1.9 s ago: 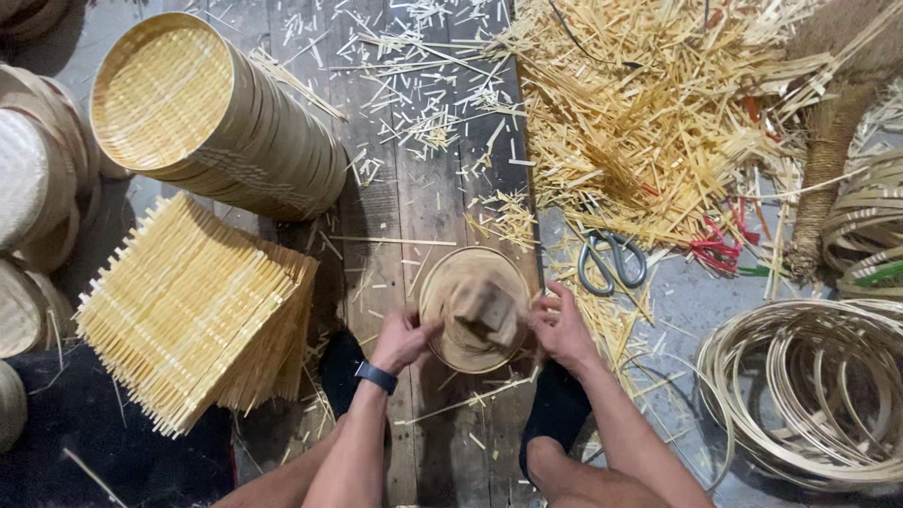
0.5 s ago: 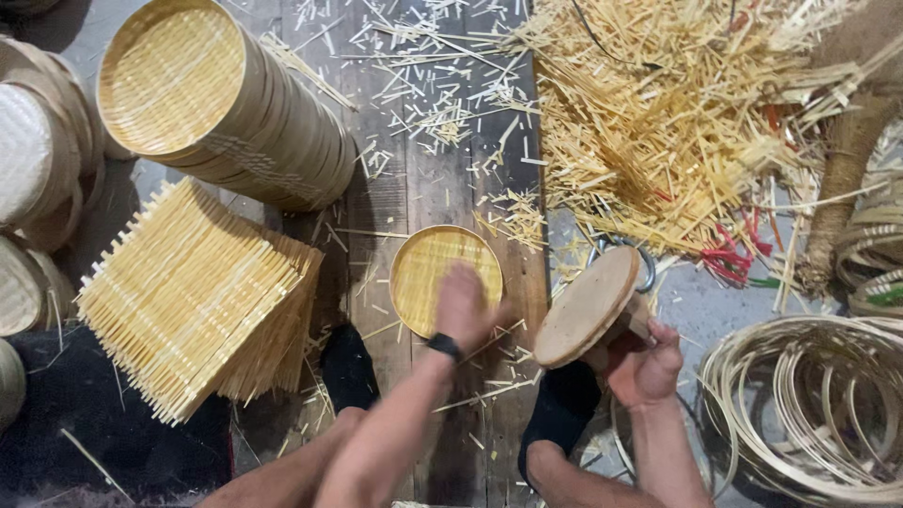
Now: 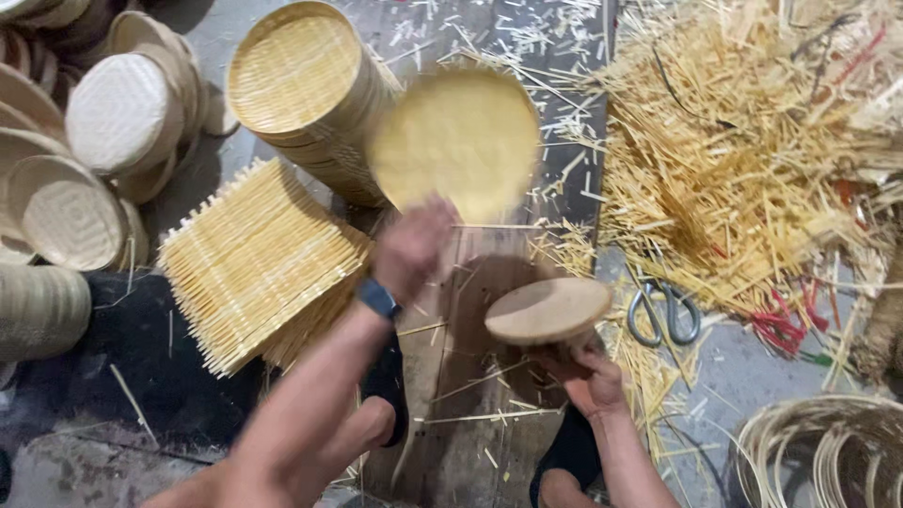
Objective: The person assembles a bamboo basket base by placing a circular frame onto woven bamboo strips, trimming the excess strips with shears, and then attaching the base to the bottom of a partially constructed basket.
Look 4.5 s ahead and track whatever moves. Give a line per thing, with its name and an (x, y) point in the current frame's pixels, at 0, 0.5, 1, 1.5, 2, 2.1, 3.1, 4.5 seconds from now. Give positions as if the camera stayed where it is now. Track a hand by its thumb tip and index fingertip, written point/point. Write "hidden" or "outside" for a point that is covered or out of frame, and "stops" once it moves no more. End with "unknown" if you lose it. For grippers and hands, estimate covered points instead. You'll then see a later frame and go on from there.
round wooden mold with block handle: (549, 315) (557, 393) (518, 343) (497, 321) stops
round woven bamboo tray: (456, 145) (296, 67) (286, 72) (302, 67) stops
woven bamboo mat: (261, 264) (261, 264) (261, 264) (261, 264) (261, 264) (261, 264) (265, 243) (364, 248)
left hand: (443, 228)/(452, 220) (303, 132)/(322, 120) (294, 138)/(307, 112) (229, 110)/(213, 121) (230, 101)/(246, 99) (231, 104)/(245, 99) (314, 300)/(288, 271) (325, 343)/(329, 338)
right hand: (581, 351)/(566, 317) (648, 356)/(620, 343) (569, 346)/(575, 338) (484, 182)/(498, 153) (368, 49)/(365, 24) (370, 54)/(364, 34) (581, 351)/(597, 344) (618, 336)/(592, 335)

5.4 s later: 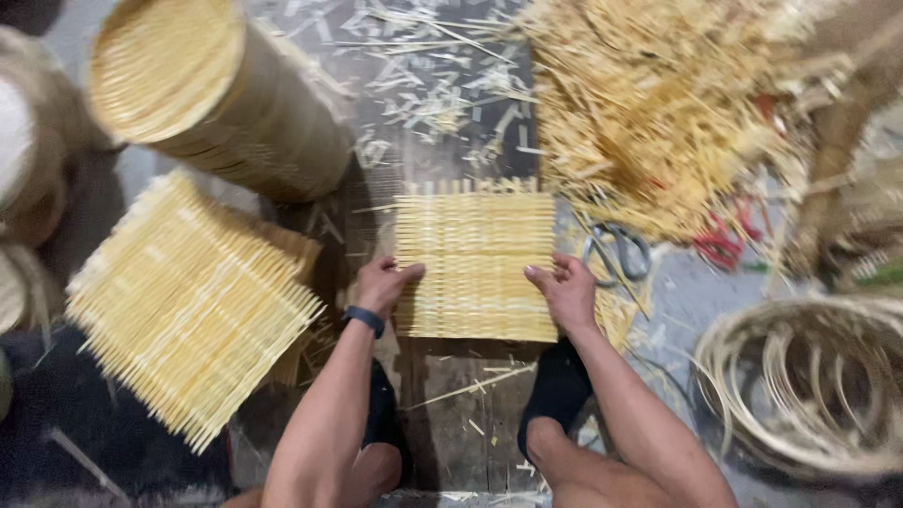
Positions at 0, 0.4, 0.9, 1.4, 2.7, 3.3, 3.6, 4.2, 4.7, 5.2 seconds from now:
woven bamboo mat: (474, 264) (475, 259) (482, 256) (482, 256) (482, 256) (482, 256) (482, 256) (482, 256) (474, 257) (496, 243)
thin bamboo hoop: (663, 416) (681, 408) (675, 246) (605, 329) (461, 346) (475, 262) (481, 263) (476, 273) (470, 274) (487, 250)
left hand: (421, 268)/(405, 263) (410, 252)/(373, 238) (515, 233)/(521, 225) (516, 253)/(539, 270) (397, 221)/(400, 251) (419, 257)/(413, 249) (422, 255)/(414, 250) (420, 261)/(413, 254) (416, 262)/(412, 258) (478, 200)/(480, 190)
right hand: (531, 270)/(547, 257) (662, 340)/(669, 339) (731, 199)/(732, 187) (578, 251)/(584, 235) (581, 229)/(556, 266) (538, 253)/(545, 244) (543, 255)/(549, 247) (538, 261)/(547, 251) (535, 261)/(545, 252) (448, 326)/(452, 276)

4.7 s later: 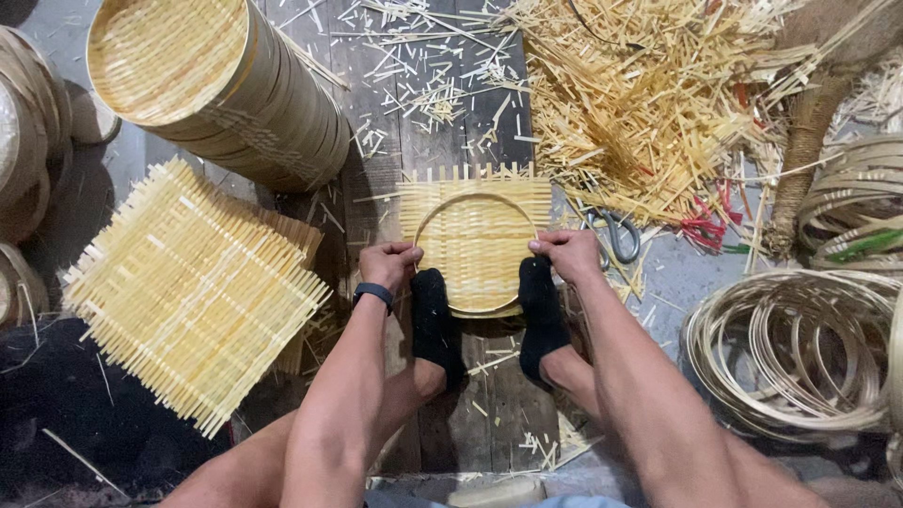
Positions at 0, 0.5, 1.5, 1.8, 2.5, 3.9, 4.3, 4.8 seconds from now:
round wooden mold with block handle: hidden hidden hidden hidden (481, 260) (503, 261) stops
woven bamboo mat: (476, 243) (498, 226) (490, 247) (496, 239) (481, 261) (503, 263) stops
thin bamboo hoop: (477, 253) (495, 239) (489, 249) (495, 242) hidden hidden hidden hidden
metal shears: (608, 231) (608, 231) (608, 231) (608, 231) (605, 232) (574, 253) stops
left hand: (420, 249)/(415, 246) (480, 186)/(481, 177) (479, 187)/(477, 193) (488, 188)/(484, 188) (459, 298)/(446, 266) (529, 281)/(511, 232) (524, 294)/(526, 243) (528, 286)/(486, 227)
right hand: (533, 245)/(542, 236) (453, 307)/(456, 260) (503, 179)/(502, 201) (539, 179)/(532, 194) (597, 262)/(619, 245) (576, 259)/(592, 257) (579, 257)/(592, 250) (582, 263)/(601, 251)

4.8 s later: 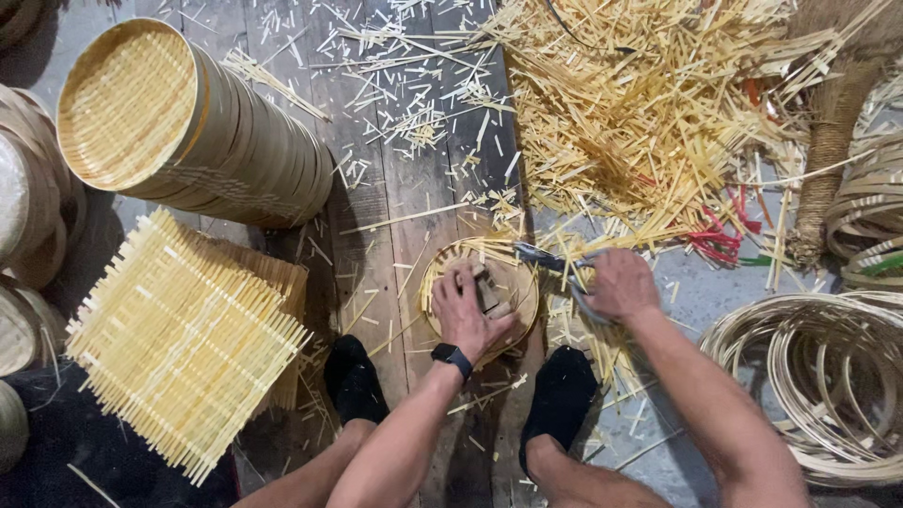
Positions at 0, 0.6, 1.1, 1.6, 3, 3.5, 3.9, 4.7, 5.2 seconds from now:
metal shears: (567, 270) (554, 264) (554, 264) (563, 264) (547, 268) (552, 265) (550, 267) (550, 268) (632, 242)
left hand: (514, 320)/(466, 258) (500, 336)/(495, 264) (512, 338)/(488, 264) (492, 310)/(465, 257) (498, 335)/(506, 284) (510, 307)/(470, 255) (505, 334)/(492, 265) (494, 356)/(508, 283) (453, 249)/(444, 245)
right hand: (582, 285)/(605, 271) (575, 280)/(591, 257) (589, 278)/(599, 266) (588, 273)/(601, 269) (577, 276)/(587, 270) (575, 273)/(588, 269) (578, 275)/(587, 265) (573, 275)/(587, 273) (579, 282)/(589, 276)

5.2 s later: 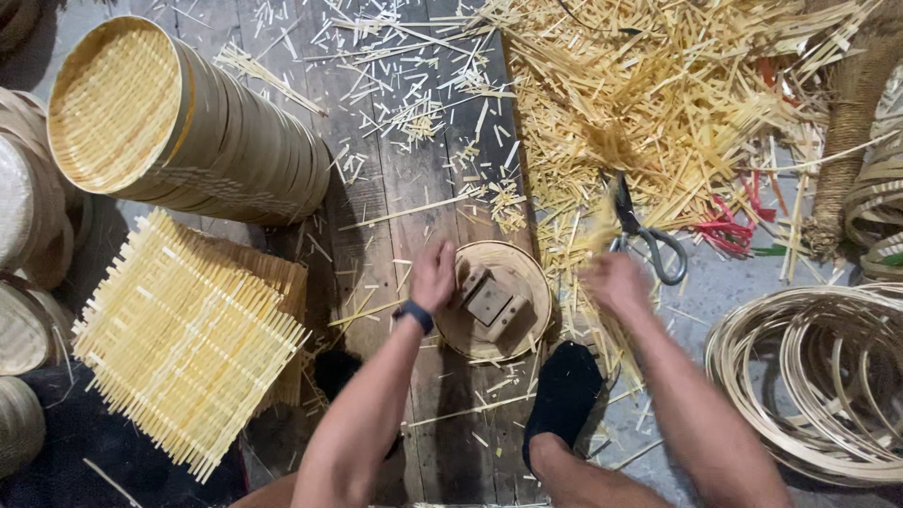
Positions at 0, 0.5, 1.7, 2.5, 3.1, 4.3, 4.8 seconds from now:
round wooden mold with block handle: (491, 301) (497, 308) (500, 286) (514, 303) (508, 307) (570, 293) (521, 294)
woven bamboo mat: (491, 302) (496, 309) (500, 288) (516, 282) (505, 287) (459, 272) (380, 166)
left hand: (456, 246)/(447, 242) (480, 250)/(472, 247) (470, 328)/(478, 325) (461, 300)/(464, 280) (477, 307)/(473, 280) (407, 316)/(414, 301) (349, 250)/(357, 248)
right hand: (587, 277)/(597, 271) (534, 276)/(539, 276) (541, 315)/(539, 323) (553, 306)/(553, 266) (525, 301)/(535, 260) (606, 315)/(590, 283) (561, 308)/(540, 294)

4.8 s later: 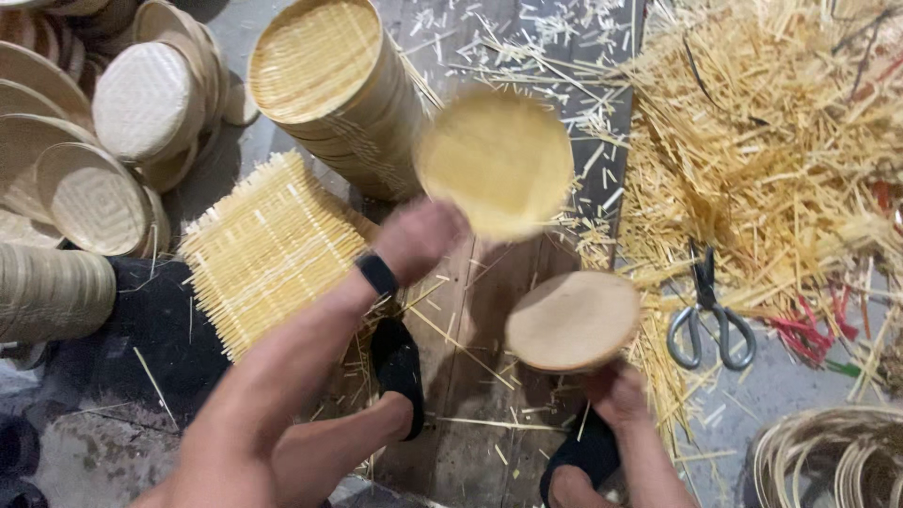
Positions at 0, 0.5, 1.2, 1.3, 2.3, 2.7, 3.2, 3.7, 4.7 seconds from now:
round wooden mold with block handle: (573, 323) (532, 317) (528, 313) (527, 296) hidden hidden hidden hidden hidden
woven bamboo mat: (494, 165) (306, 39) (309, 55) stops
woven bamboo mat: (277, 257) (277, 257) (275, 273) (278, 268) (535, 291) (534, 292) (546, 300) stops
thin bamboo hoop: hidden hidden hidden hidden hidden hidden hidden outside (724, 334)
left hand: (443, 229)/(449, 230) (322, 115)/(327, 104) (351, 284)/(324, 220) (331, 322)/(320, 284) (478, 289)/(468, 276) (475, 286)/(466, 285) (478, 297)/(463, 297) (458, 269)/(427, 258) (576, 275)/(596, 284)
right hand: (611, 347)/(590, 329) (617, 334)/(587, 333) (563, 321)/(564, 316) (566, 321)/(557, 323) (590, 309)/(596, 303) (595, 310)/(600, 301) (677, 344)/(710, 326) outside outside

